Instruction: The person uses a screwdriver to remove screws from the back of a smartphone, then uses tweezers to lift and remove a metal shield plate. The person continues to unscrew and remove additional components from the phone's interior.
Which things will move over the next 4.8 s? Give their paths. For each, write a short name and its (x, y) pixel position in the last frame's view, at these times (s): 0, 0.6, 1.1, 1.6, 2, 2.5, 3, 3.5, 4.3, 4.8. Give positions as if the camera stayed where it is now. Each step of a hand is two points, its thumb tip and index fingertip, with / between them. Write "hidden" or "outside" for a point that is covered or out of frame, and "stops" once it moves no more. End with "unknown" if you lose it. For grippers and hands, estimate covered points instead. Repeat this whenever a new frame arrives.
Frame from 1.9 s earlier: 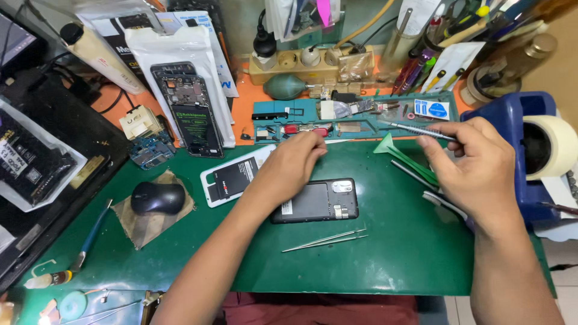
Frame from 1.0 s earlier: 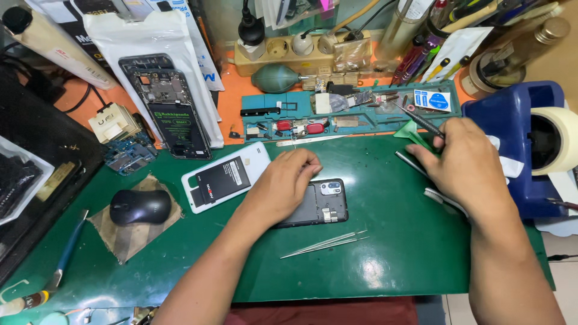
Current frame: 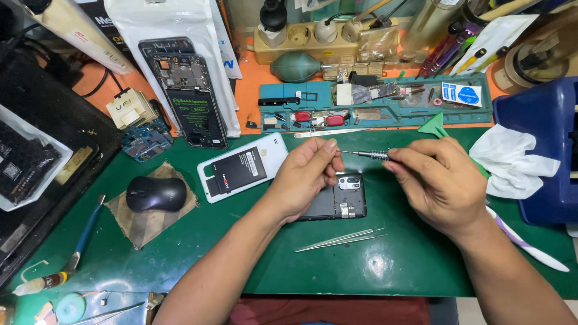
precision screwdriver with red cap: (384, 156) (385, 161) (386, 162) (414, 147) (407, 152) (364, 183) (357, 184) (347, 188) (344, 180) (401, 144)
black smartphone with back cover off: (325, 198) (325, 198) (325, 198) (325, 198) (325, 198) (327, 188) (323, 189) (314, 193) (316, 190) (325, 185)
left hand: (333, 145)/(337, 157) (333, 145)/(338, 156) (337, 149)/(335, 158) (351, 159)/(352, 161) (338, 176)/(339, 152) (335, 225)/(338, 165) (333, 225)/(340, 166) (290, 158)/(289, 171) (324, 218)/(328, 164) (326, 221)/(334, 163)
right hand: (387, 161)/(393, 154) (391, 167)/(390, 164) (388, 171)/(392, 159) (411, 152)/(442, 129) (398, 166)/(425, 120) (366, 196)/(371, 164) (360, 195)/(362, 163) (357, 197)/(345, 172) (346, 197)/(334, 168) (402, 155)/(420, 114)

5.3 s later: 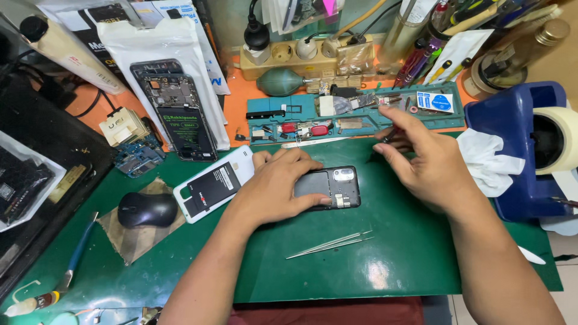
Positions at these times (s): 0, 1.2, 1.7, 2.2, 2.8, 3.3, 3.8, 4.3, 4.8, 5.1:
precision screwdriver with red cap: (387, 139) (384, 153) (368, 169) (353, 154) (346, 154) (334, 157) (332, 151) (331, 151) (380, 168) (398, 172)
black smartphone with back cover off: (316, 189) (317, 191) (317, 191) (316, 190) (314, 190) (313, 191) (314, 192) (315, 190) (328, 184) (332, 174)
left hand: (330, 202)/(323, 169) (337, 181)/(307, 178) (337, 182)/(316, 179) (328, 218)/(310, 178) (326, 217)/(309, 179) (327, 218)/(310, 180) (315, 171)/(321, 172) (318, 173)/(319, 169) (341, 202)/(331, 163) (323, 176)/(325, 169)
right hand: (381, 151)/(382, 108) (375, 162)/(410, 115) (359, 177)/(388, 147) (346, 162)/(359, 128) (341, 162)/(350, 129) (330, 166)/(328, 136) (328, 166)/(328, 125) (329, 163)/(325, 130) (348, 185)/(347, 165) (356, 179)/(356, 166)

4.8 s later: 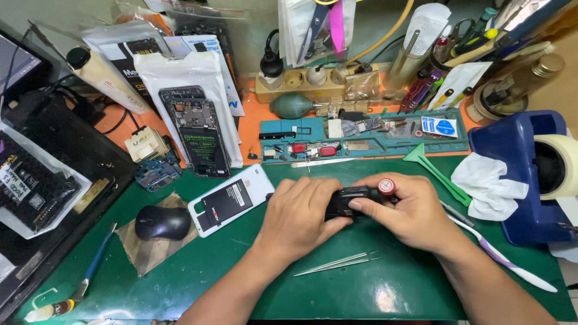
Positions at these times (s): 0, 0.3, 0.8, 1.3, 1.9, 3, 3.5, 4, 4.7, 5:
precision screwdriver with red cap: (386, 189) (402, 193) (417, 203) (389, 210) (376, 218) (428, 210) (409, 228) (404, 211) (422, 212) (407, 221)
black smartphone with back cover off: (336, 203) (340, 193) (337, 189) (336, 187) (334, 198) (339, 193) stops
left hand: (348, 220)/(339, 183) (331, 195)/(333, 189) (333, 204)/(326, 174) (328, 201)/(326, 194) (321, 205)/(324, 196) (314, 196)/(313, 183) (326, 196)/(328, 190) (328, 202)/(319, 195) (320, 207)/(316, 193) (329, 208)/(326, 195)
right hand: (355, 204)/(353, 185) (362, 199)/(362, 186) (373, 196)/(373, 187) (359, 200)/(360, 186) (353, 210)/(351, 185) (379, 203)/(380, 185) (362, 212)/(365, 199) (353, 213)/(361, 190) (376, 197)/(381, 186) (364, 202)/(373, 191)

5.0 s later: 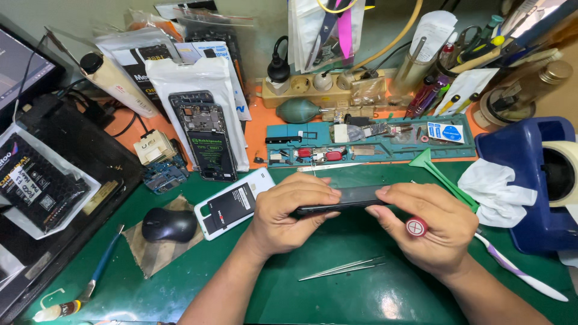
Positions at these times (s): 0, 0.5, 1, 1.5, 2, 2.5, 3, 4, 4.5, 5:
precision screwdriver with red cap: (415, 227) (417, 228) (426, 198) (379, 209) (402, 205) (417, 207) (421, 227) (414, 256) (471, 207) (446, 160)
black smartphone with back cover off: (348, 200) (348, 200) (350, 191) (325, 220) (322, 208) (339, 226) (344, 207) (348, 209) (319, 180) (333, 203)
left hand: (337, 213)/(335, 200) (327, 217)/(333, 204) (315, 193)/(325, 177) (340, 229)/(330, 211) (295, 159)/(291, 138) (319, 173)/(327, 168) (319, 174)/(327, 166) (343, 192)/(335, 178) (313, 173)/(292, 130) (340, 234)/(342, 172)
right hand: (372, 207)/(382, 197) (373, 207)/(383, 197) (385, 186)/(389, 180) (352, 202)/(348, 196) (362, 214)/(356, 170) (371, 214)/(362, 210) (368, 238)/(368, 214) (359, 239)/(366, 215) (436, 202)/(432, 153) (433, 161)/(426, 162)

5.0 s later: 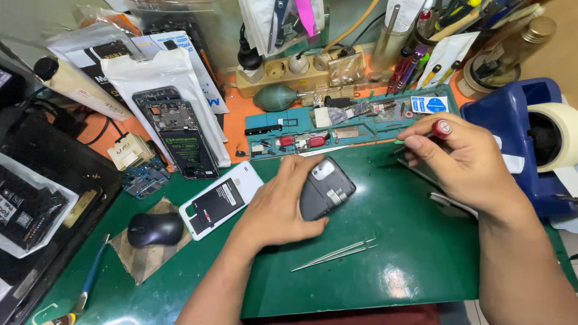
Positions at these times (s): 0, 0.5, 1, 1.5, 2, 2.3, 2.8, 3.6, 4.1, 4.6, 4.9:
precision screwdriver with red cap: (426, 136) (394, 134) (415, 122) (413, 123) (423, 115) (419, 125) (380, 152) (380, 160) (394, 162) (390, 183) (391, 182)
black smartphone with back cover off: (314, 192) (327, 205) (326, 201) (319, 190) (301, 163) (328, 201) stops
left hand: (325, 223)/(322, 159) (332, 239)/(336, 189) (331, 233)/(327, 202) (326, 217)/(316, 181) (298, 180)/(294, 158) (332, 230)/(325, 199) (328, 188)/(305, 178) (325, 187)/(301, 190) (313, 177)/(289, 178) (314, 181)/(301, 183) (314, 181)/(301, 184)
right hand: (412, 139)/(406, 141) (390, 139)/(407, 96) (408, 130)/(428, 83) (407, 131)/(425, 86) (418, 117)/(455, 77) (407, 132)/(448, 91) (376, 159)/(404, 115) (373, 170)/(404, 120) (387, 170)/(431, 133) (379, 192)/(431, 167) (380, 191)/(432, 164)

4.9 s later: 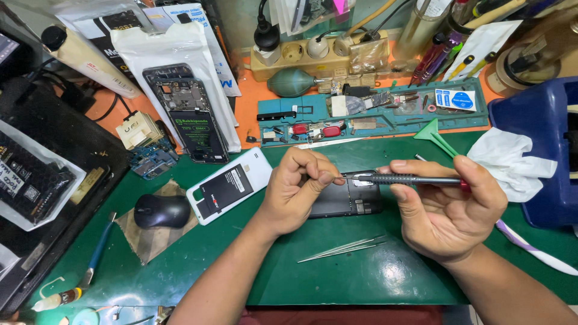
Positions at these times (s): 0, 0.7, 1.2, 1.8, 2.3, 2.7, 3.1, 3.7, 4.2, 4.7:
precision screwdriver with red cap: (411, 180) (393, 169) (389, 171) (376, 175) (371, 183) (375, 180) (337, 173) (347, 172) (399, 149) (402, 143)
black smartphone with back cover off: (340, 196) (340, 196) (321, 179) (321, 181) (323, 180) (322, 180) (322, 180) (326, 181) stops
left hand: (327, 173)/(314, 176) (343, 182)/(331, 173) (335, 206)/(323, 167) (334, 205)/(323, 167) (335, 205)/(324, 170) (336, 204)/(324, 170) (336, 207)/(323, 173) (349, 195)/(357, 166) (342, 206)/(338, 145) (353, 205)/(347, 154)
right hand: (399, 189)/(462, 164) (381, 180)/(424, 138) (381, 183)/(389, 146) (370, 189)/(370, 158) (375, 193)/(365, 170) (379, 191)/(364, 158) (394, 166)/(391, 162) (358, 186)/(352, 146) (383, 169)/(399, 105) (383, 160)/(413, 114)

